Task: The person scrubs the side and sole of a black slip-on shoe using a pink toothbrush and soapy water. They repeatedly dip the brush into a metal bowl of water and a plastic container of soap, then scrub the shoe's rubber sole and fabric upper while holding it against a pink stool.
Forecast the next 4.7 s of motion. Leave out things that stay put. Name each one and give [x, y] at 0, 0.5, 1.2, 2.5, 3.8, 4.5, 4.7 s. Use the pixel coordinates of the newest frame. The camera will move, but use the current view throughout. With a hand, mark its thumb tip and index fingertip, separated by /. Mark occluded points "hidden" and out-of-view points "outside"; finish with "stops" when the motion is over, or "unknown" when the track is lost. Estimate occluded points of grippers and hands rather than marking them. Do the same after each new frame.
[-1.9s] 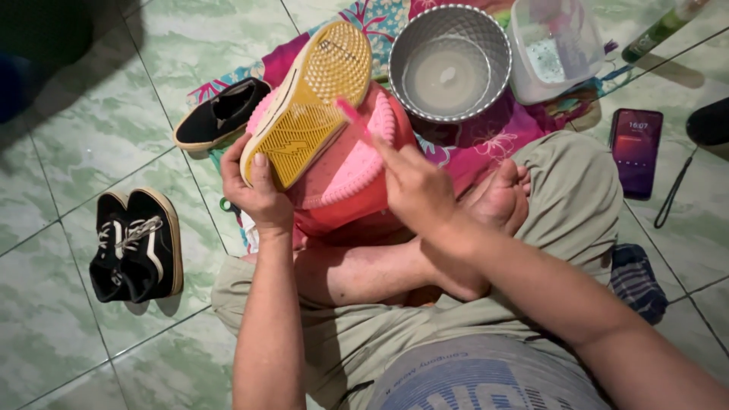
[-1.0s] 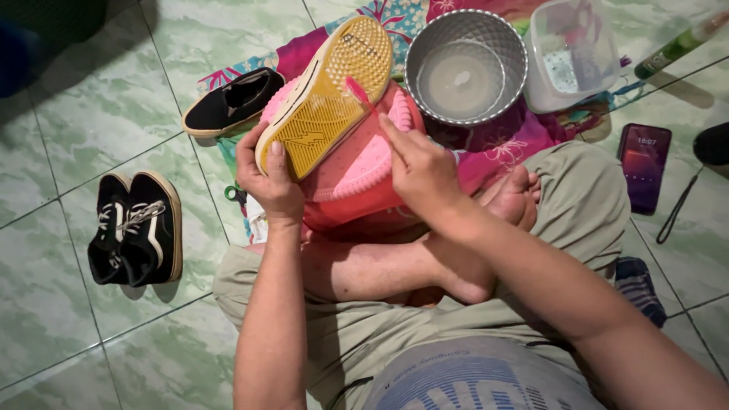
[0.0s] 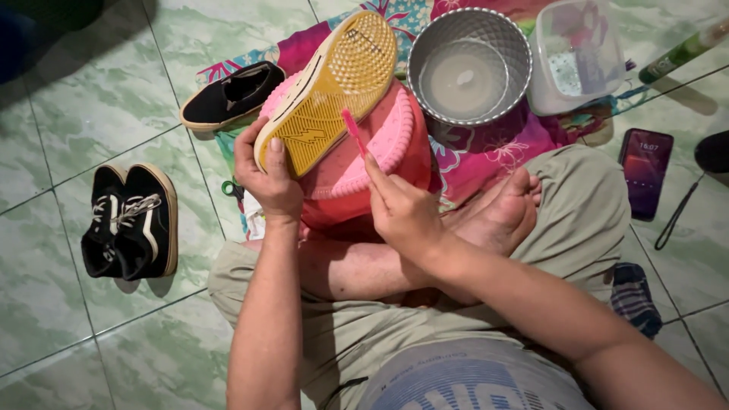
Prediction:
pink toothbrush: [359, 141] [346, 132] [328, 138] [332, 151] [333, 139] [323, 121] [318, 119]
right hand: [374, 182]/[365, 156] [365, 176]/[353, 151] [348, 180]/[333, 153] [363, 186]/[342, 151] [359, 179]/[339, 150] [348, 167]/[328, 136] [344, 169]/[322, 136]

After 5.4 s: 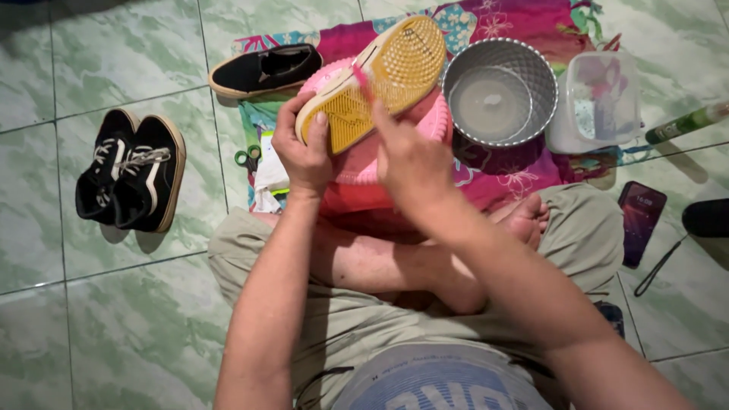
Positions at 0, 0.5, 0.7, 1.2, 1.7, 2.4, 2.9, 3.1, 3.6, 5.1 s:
pink toothbrush: [369, 95] [370, 113] [382, 119] [368, 138] [397, 139] [441, 103] [426, 76] [399, 108] [381, 116] [437, 68]
right hand: [383, 147]/[373, 107] [386, 149]/[377, 116] [394, 161]/[385, 128] [392, 182]/[379, 158] [418, 178]/[409, 157] [446, 141]/[446, 113] [425, 115]/[425, 85] [407, 147]/[403, 120] [401, 153]/[389, 125] [446, 106]/[441, 78]

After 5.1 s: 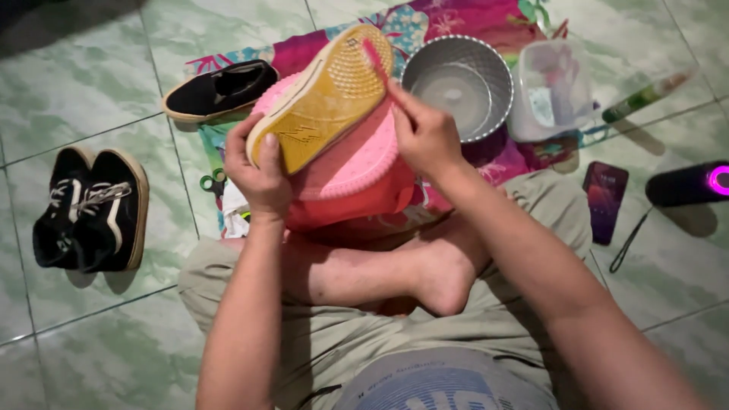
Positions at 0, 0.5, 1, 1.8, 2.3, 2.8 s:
pink toothbrush: [382, 73] [402, 88] [369, 119] [394, 47] [336, 133] [337, 93]
right hand: [397, 110]/[387, 83] [407, 128]/[402, 101] [384, 152]/[378, 127] [404, 85]/[395, 57] [366, 169]/[348, 146] [363, 128]/[343, 102]

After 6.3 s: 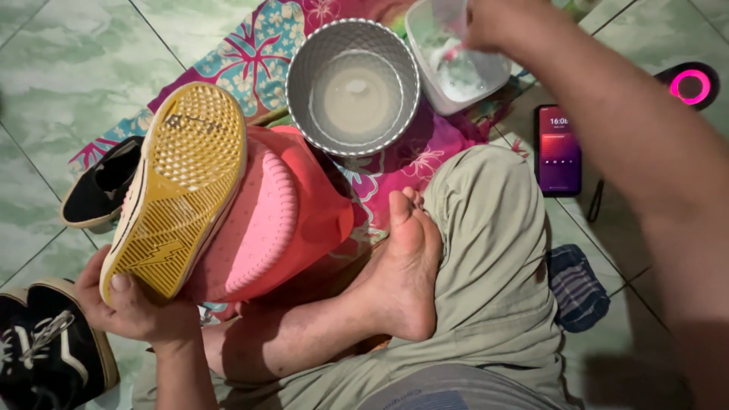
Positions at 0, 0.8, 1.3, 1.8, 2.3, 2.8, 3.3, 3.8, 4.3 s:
slip-on shoe with yellow rubber sole: [175, 191] [175, 197] [172, 201] [171, 203] [157, 212] [150, 216] [149, 218] [155, 212] [159, 214]
pink toothbrush: hidden [503, 62] [500, 75] [507, 83] [244, 238] [192, 258] [176, 280] [154, 272] [152, 252]
left hand: [118, 279]/[105, 258] [115, 283]/[110, 259] [114, 285]/[107, 260] [122, 280]/[110, 254] [106, 283]/[102, 252] [93, 291]/[98, 255] [85, 300]/[99, 257] stops

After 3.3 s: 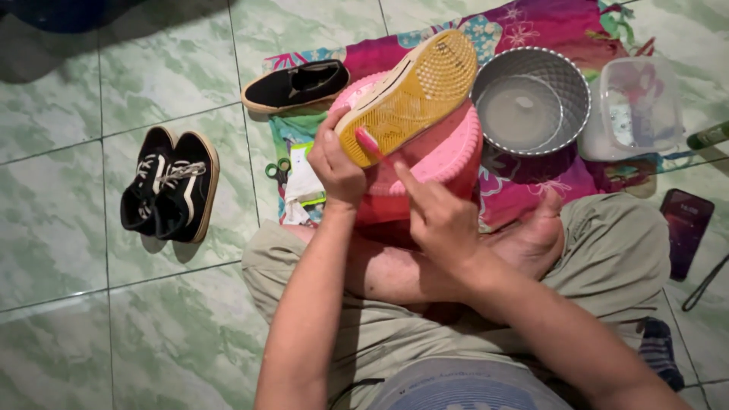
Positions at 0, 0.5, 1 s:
pink toothbrush: [382, 156] [375, 140] [385, 125]
right hand: [414, 193]/[397, 166] [411, 181]/[391, 155] [414, 170]/[398, 142]

